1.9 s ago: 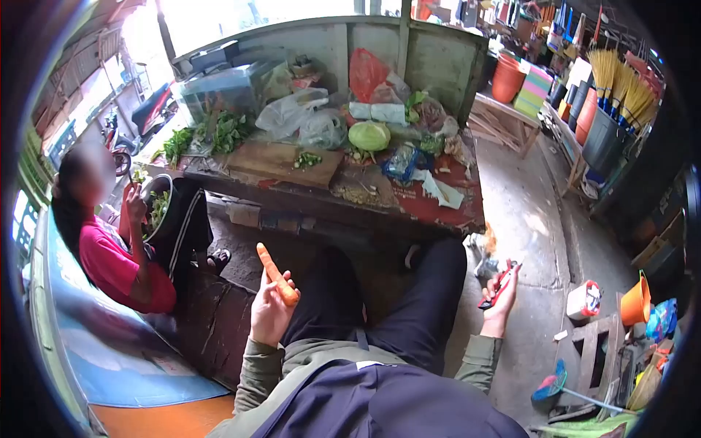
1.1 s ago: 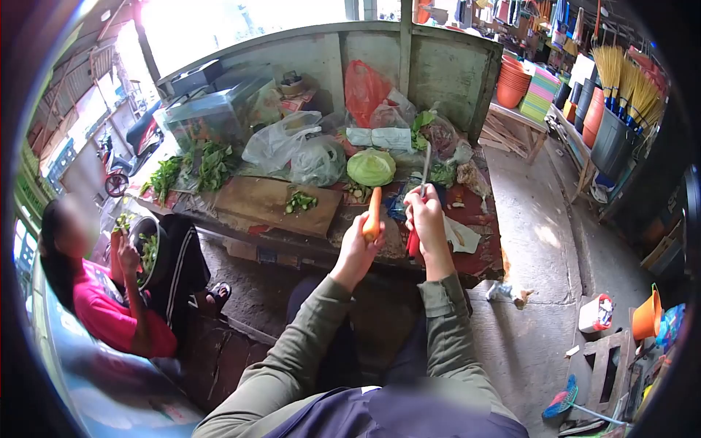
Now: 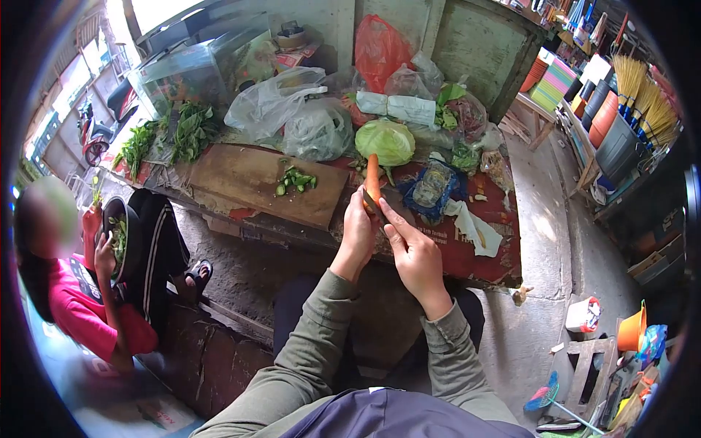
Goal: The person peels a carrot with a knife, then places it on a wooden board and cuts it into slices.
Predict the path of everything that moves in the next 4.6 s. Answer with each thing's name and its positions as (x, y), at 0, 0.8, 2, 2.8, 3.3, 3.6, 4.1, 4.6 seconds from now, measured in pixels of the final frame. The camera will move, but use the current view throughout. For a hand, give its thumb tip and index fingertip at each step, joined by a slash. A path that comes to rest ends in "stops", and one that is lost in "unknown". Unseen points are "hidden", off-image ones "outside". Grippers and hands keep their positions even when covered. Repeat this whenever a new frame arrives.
orange carrot: (371, 183) (379, 187) (386, 191) (390, 189) (393, 192) (390, 190) (393, 193) (395, 195)
red-handled knife: (381, 215) (389, 209) (393, 215) (397, 213) (401, 204) (398, 206) (404, 196) (411, 184)
left hand: (356, 185)/(375, 184) (365, 186)/(381, 196) (368, 195)/(388, 199) (374, 192)/(390, 182) (376, 190)/(393, 190) (373, 192)/(389, 184) (378, 193)/(395, 184) (379, 195)/(396, 186)
right hand: (387, 228)/(384, 200) (393, 221)/(389, 202) (395, 219)/(391, 200) (401, 219)/(400, 194) (402, 213)/(402, 190) (402, 216)/(404, 189) (409, 202)/(407, 179) (415, 194)/(414, 173)

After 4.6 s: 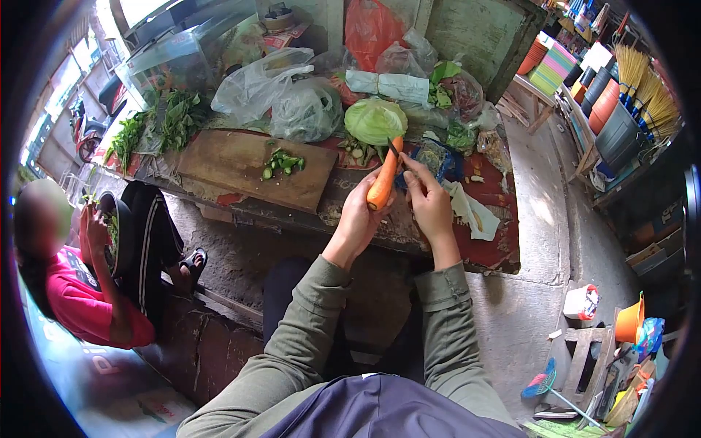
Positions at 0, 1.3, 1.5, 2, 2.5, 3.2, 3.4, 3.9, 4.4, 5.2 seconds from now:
orange carrot: (386, 175) (384, 157) (388, 157) (391, 164) (388, 170) (358, 152) (359, 150) (343, 150) stops
red-handled knife: (402, 163) (400, 140) (404, 146) (412, 142) (417, 146) (407, 151) (408, 157) (352, 184) (355, 179) (356, 178)
left hand: (368, 176)/(386, 165) (371, 162)/(387, 146) (375, 159)/(392, 147) (380, 163)/(397, 151) (375, 170)/(393, 158) (340, 150)/(362, 143) (344, 153)/(363, 143) (324, 150)/(333, 137) (317, 150)/(328, 133) (322, 149)/(337, 132)
right hand: (406, 175)/(405, 152) (404, 151)/(403, 128) (409, 156)/(410, 133) (415, 154)/(416, 131) (417, 151)/(414, 137) (418, 169)/(408, 142) (414, 171)/(410, 141) (359, 198)/(354, 164) (362, 190)/(355, 164) (364, 189)/(358, 168)

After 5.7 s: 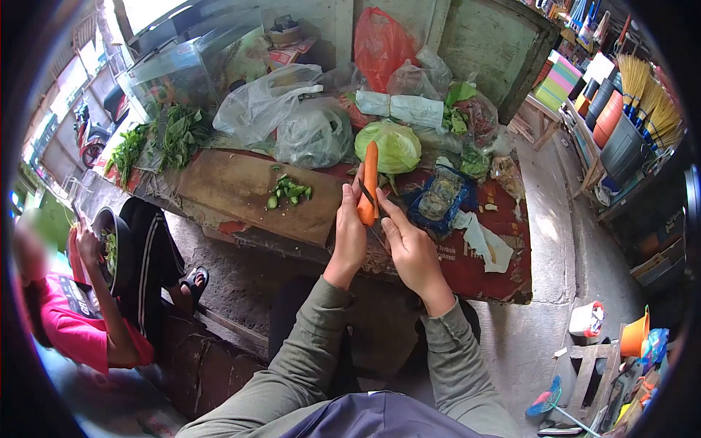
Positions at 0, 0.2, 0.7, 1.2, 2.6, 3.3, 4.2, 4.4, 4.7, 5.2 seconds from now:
orange carrot: (369, 184) (373, 186) (383, 191) (395, 198) (382, 191) (356, 184) (346, 181) (348, 181) (354, 183) (359, 181)
red-handled knife: (377, 210) (379, 205) (390, 195) (404, 182) (431, 188) (404, 199) (361, 221) (360, 222) (365, 217) (379, 208)
left hand: (343, 183)/(363, 164) (346, 186)/(368, 169) (357, 188)/(381, 174) (372, 193)/(394, 177) (363, 184)/(385, 174) (338, 182)/(349, 168) (335, 179)/(344, 167) (336, 181)/(343, 169) (343, 184)/(349, 171) (345, 185)/(355, 168)
right hand: (384, 222)/(379, 196) (387, 218)/(382, 194) (397, 207)/(395, 183) (411, 197)/(411, 175) (430, 197)/(433, 173) (413, 220)/(399, 189) (369, 237)/(359, 203) (370, 237)/(360, 205) (372, 230)/(366, 203) (390, 225)/(390, 198)

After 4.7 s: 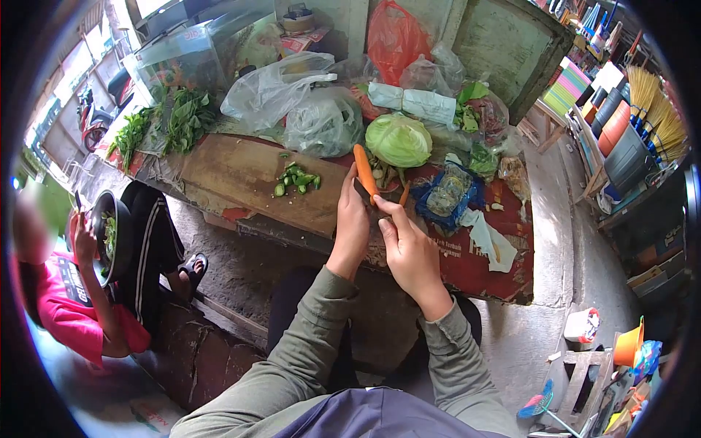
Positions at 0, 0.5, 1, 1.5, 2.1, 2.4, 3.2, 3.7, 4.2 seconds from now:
orange carrot: (365, 174) (371, 173) (366, 172) (384, 180) (384, 182) (394, 187) (408, 198) (412, 205) (408, 197)
red-handled knife: (377, 209) (391, 201) (382, 210) (393, 198) (393, 196) (403, 192) (425, 179) (446, 186) (438, 184)
left hand: (354, 175)/(360, 162) (357, 175)/(366, 159) (350, 174)/(360, 158) (368, 180)/(379, 166) (366, 180)/(379, 164) (375, 185)/(389, 173) (394, 192)/(410, 180) (396, 198)/(412, 184) (392, 191)/(409, 179)
right hand: (383, 222)/(378, 195) (401, 218)/(402, 191) (392, 226)/(387, 194) (400, 215)/(397, 183) (401, 214)/(401, 183) (409, 208)/(410, 175) (429, 195)/(430, 173) (443, 189)/(438, 172) (442, 196)/(447, 168)

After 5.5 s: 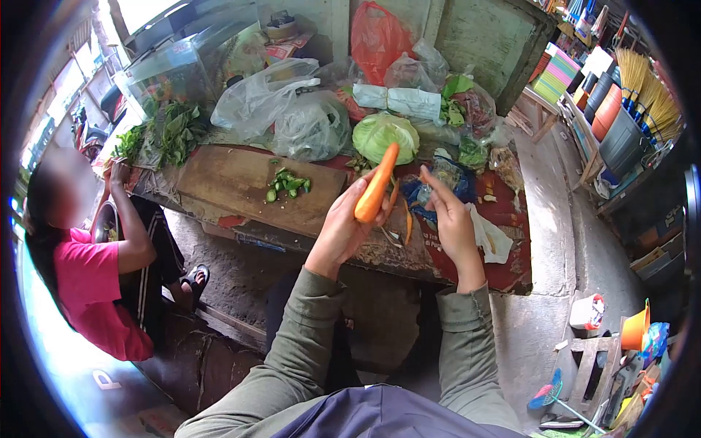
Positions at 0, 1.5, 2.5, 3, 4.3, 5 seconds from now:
orange carrot: (378, 184) (354, 170) (364, 175) (367, 177) (367, 178) (384, 186)
red-handled knife: (427, 186) (361, 210) (375, 200) (376, 196) (376, 199) (391, 182)
left hand: (360, 177)/(384, 165) (337, 173)/(350, 157) (345, 176)/(357, 161) (348, 175)/(363, 163) (348, 176)/(364, 163) (366, 185)/(381, 175)
right hand: (432, 193)/(427, 165) (372, 226)/(364, 199) (387, 217)/(387, 185) (388, 213)/(388, 182) (388, 213)/(384, 180) (400, 199)/(398, 169)

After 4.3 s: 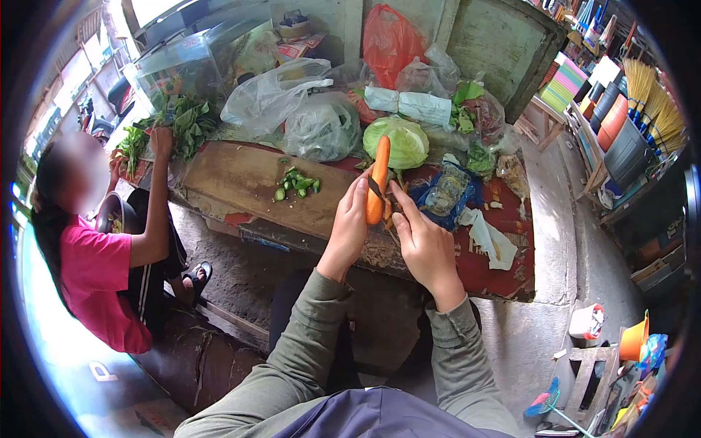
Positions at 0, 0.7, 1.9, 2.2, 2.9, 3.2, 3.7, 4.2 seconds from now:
orange carrot: (378, 181) (394, 190) (400, 196) (405, 200) (390, 185) (381, 183) (363, 179) (367, 181)
red-handled knife: (387, 201) (402, 185) (417, 181) (425, 176) (436, 189) (426, 190) (374, 218) (372, 215)
left hand: (359, 177)/(375, 165) (377, 187)/(391, 178) (385, 189)/(401, 179) (389, 191)/(407, 182) (370, 180)/(391, 171) (359, 175)/(384, 171) (347, 175)/(369, 174) (352, 179)/(365, 169)
right hand: (398, 216)/(395, 183) (410, 203)/(409, 173) (425, 198)/(424, 165) (432, 193)/(430, 163) (443, 202)/(440, 170) (435, 216)/(422, 183) (382, 233)/(378, 198) (381, 230)/(374, 202)

